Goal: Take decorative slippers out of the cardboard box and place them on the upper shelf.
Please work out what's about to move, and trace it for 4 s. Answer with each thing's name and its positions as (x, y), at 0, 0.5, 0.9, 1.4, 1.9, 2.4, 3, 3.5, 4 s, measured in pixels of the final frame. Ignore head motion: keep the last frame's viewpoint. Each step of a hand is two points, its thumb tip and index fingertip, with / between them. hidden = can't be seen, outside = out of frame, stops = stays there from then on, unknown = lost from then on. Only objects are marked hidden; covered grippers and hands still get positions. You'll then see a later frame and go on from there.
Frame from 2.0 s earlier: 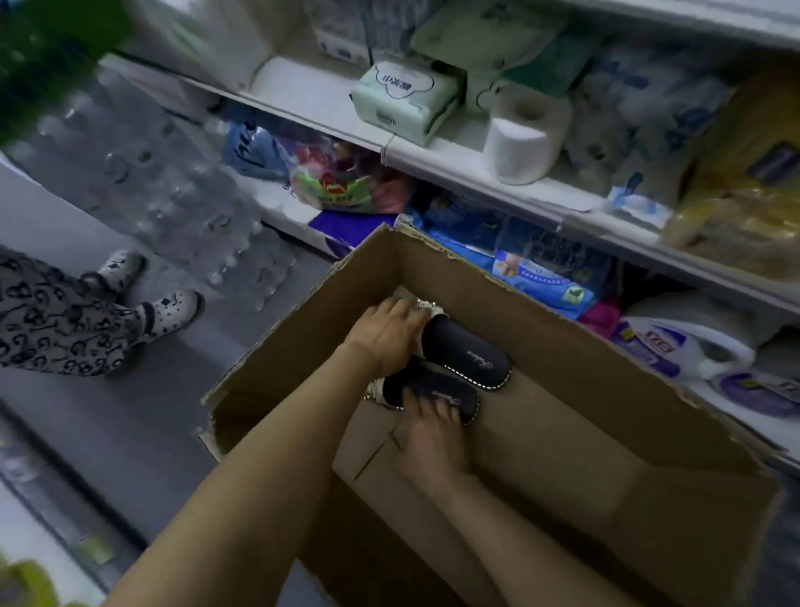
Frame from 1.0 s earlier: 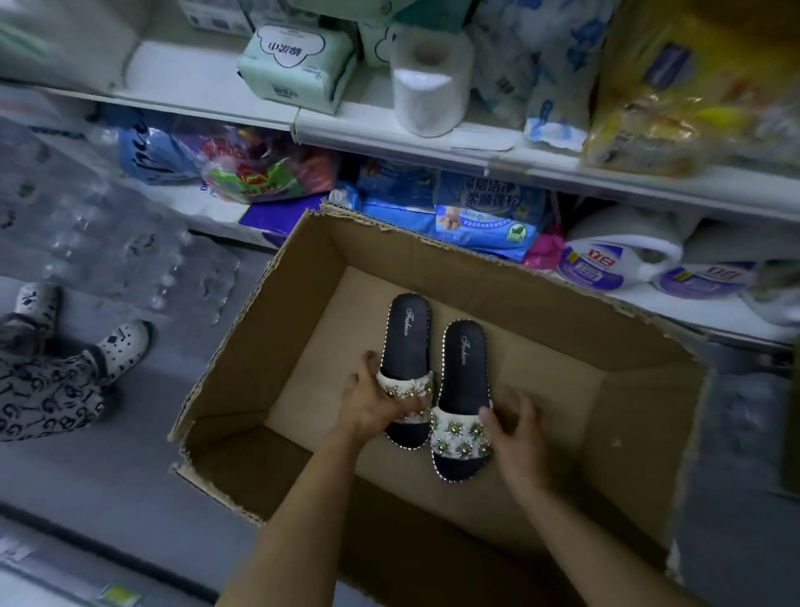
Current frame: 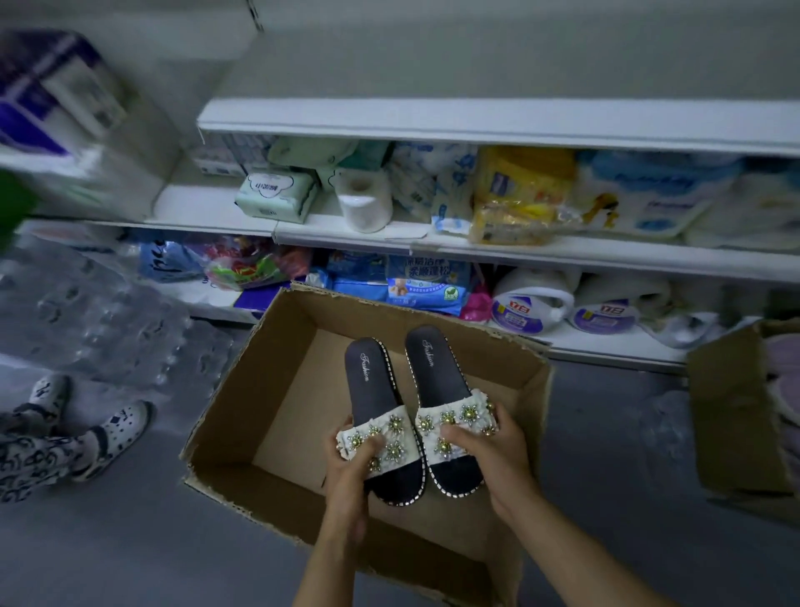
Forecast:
black slipper with jeweled white strap: (381, 423) (667, 282) hidden hidden hidden hidden hidden hidden hidden
black slipper with jeweled white strap: (448, 411) outside hidden hidden hidden hidden hidden hidden hidden
left hand: (392, 439)/(360, 419) (716, 340)/(591, 260) unknown
right hand: (440, 435)/(460, 400) (774, 325)/outside unknown

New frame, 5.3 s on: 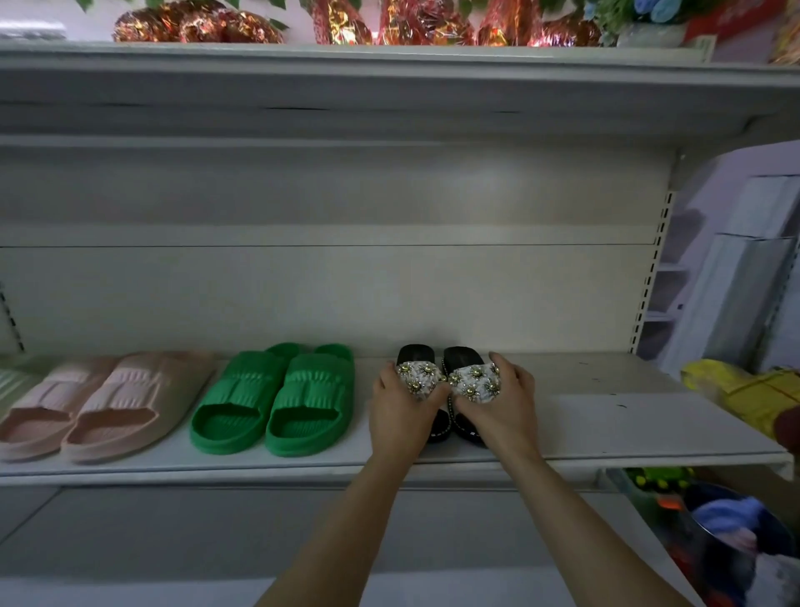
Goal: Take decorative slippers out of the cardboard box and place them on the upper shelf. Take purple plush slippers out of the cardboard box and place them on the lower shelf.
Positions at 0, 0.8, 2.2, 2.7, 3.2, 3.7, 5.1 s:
left hand: (446, 384)/(399, 368) (429, 383)/(390, 329) outside outside outside outside outside
right hand: (452, 394)/(488, 352) (457, 376)/(498, 333) outside outside outside outside outside

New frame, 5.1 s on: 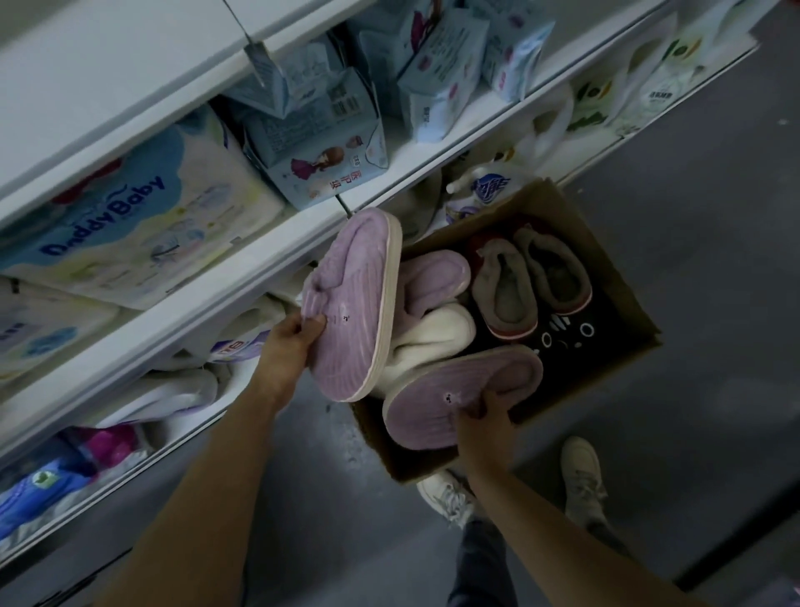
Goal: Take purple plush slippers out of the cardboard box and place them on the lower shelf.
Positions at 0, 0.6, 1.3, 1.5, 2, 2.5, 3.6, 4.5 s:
purple ribbed plush slipper: (354, 304) (381, 349) (406, 352) (417, 336) (427, 338) (432, 355) hidden hidden
purple ribbed plush slipper: (422, 285) (422, 285) (422, 285) (422, 285) (389, 292) (361, 304) hidden hidden
purple ribbed plush slipper: (460, 395) (476, 353) (484, 375) (488, 382) (488, 382) (488, 382) (488, 382) hidden
left hand: (321, 313)/(329, 312) (366, 360)/(362, 354) (383, 359)/(384, 343) (390, 339)/(391, 328) (379, 323)/(357, 281) (347, 322)/(332, 289) unknown
right hand: (462, 401)/(470, 390) (470, 379)/(481, 370) (463, 383)/(478, 374) (458, 356)/(472, 342) (439, 355)/(464, 321) (456, 362)/(470, 328) unknown

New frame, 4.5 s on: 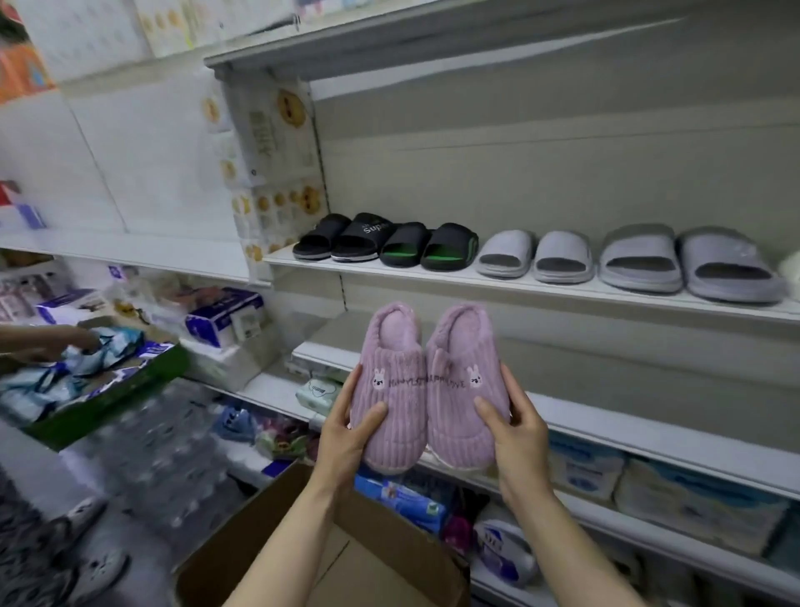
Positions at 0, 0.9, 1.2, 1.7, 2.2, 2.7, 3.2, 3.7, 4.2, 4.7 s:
purple ribbed plush slipper: (465, 386) (374, 350) (380, 354) (378, 343) (381, 343) (380, 342) (377, 341) (381, 345) (381, 345) hidden
purple ribbed plush slipper: (390, 388) (328, 337) (338, 339) (341, 334) (349, 335) (351, 334) (349, 333) (352, 335) (352, 335) hidden
left hand: (386, 407)/(365, 364) (334, 349)/(329, 335) (347, 341)/(342, 334) (356, 350)/(346, 337) (358, 345)/(353, 332) (359, 357)/(350, 328) (356, 361)/(349, 325) (369, 349)/(372, 308) (539, 416)/(547, 340) outside
right hand: (473, 399)/(499, 362) (381, 350)/(397, 340) (388, 351)/(404, 346) (354, 369)/(392, 345) (363, 367)/(393, 348) (362, 365)/(392, 347) (370, 364)/(396, 344) (401, 361)/(425, 330) (589, 444)/(651, 391) outside

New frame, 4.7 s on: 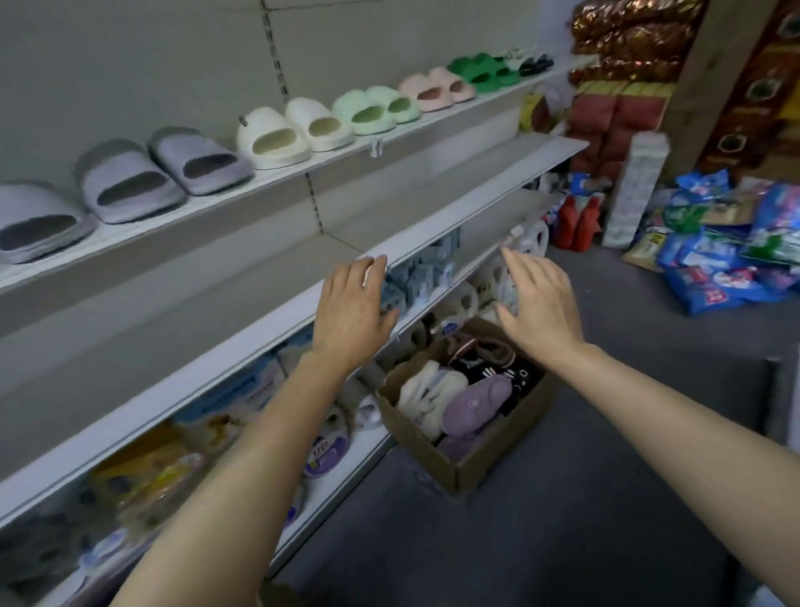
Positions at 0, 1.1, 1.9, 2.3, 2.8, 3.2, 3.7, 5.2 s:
purple ribbed plush slipper: (476, 404) (486, 397) (442, 384) (430, 381) (428, 388) (428, 389) (433, 373) (69, 474)
purple ribbed plush slipper: (462, 442) (462, 442) (466, 429) (466, 367) (469, 378) (467, 381) (473, 374) (157, 411)
left hand: (395, 310)/(377, 259) (488, 416)/(467, 387) (445, 398)/(424, 374) (441, 386)/(412, 374) (441, 391)/(411, 379) (428, 381)/(416, 378) (430, 373)/(417, 358) (72, 474)/(6, 470)
right hand: (498, 302)/(510, 250) (487, 414)/(491, 397) (468, 416)/(472, 423) (461, 379)/(464, 377) (460, 384)/(476, 376) (461, 389)/(474, 377) (475, 379)/(487, 363) (170, 425)/(180, 371)

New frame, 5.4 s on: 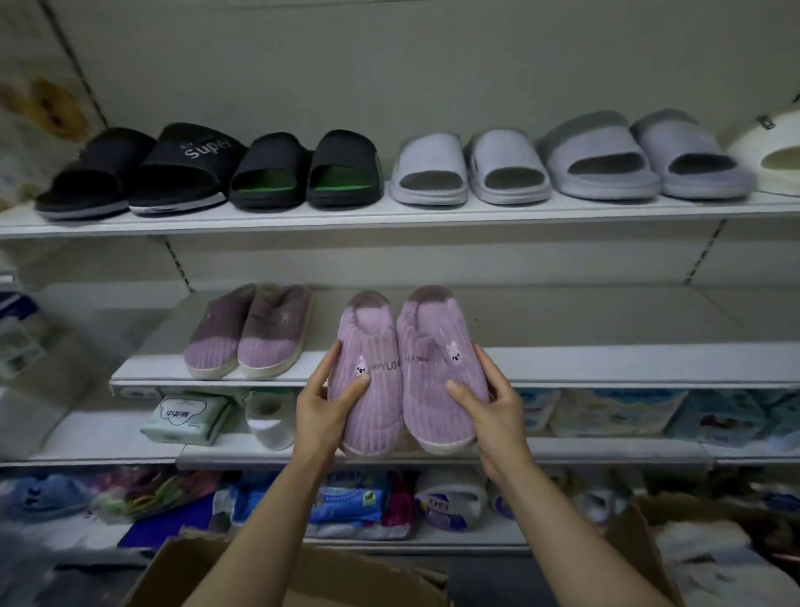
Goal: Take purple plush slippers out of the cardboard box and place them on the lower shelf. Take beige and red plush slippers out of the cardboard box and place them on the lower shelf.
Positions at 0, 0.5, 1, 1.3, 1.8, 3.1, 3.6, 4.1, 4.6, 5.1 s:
purple ribbed plush slipper: (369, 374) (354, 343) (347, 333) (342, 325) (342, 324) (345, 328) (345, 328) hidden hidden hidden
purple ribbed plush slipper: (441, 369) (406, 341) (397, 337) (397, 325) (393, 323) (394, 325) (394, 325) hidden hidden hidden
left hand: (369, 376)/(344, 343) (345, 331)/(332, 320) (364, 365)/(336, 337) (353, 353)/(332, 332) (356, 352)/(330, 319) (549, 375)/(520, 293) outside outside (780, 518)/(788, 475) (699, 549)/(696, 506)
right hand: (446, 383)/(472, 345) (411, 341)/(428, 326) (368, 379)/(411, 331) (374, 364)/(405, 326) (372, 361)/(403, 323) (643, 383)/(672, 325) outside outside outside (764, 593)/outside

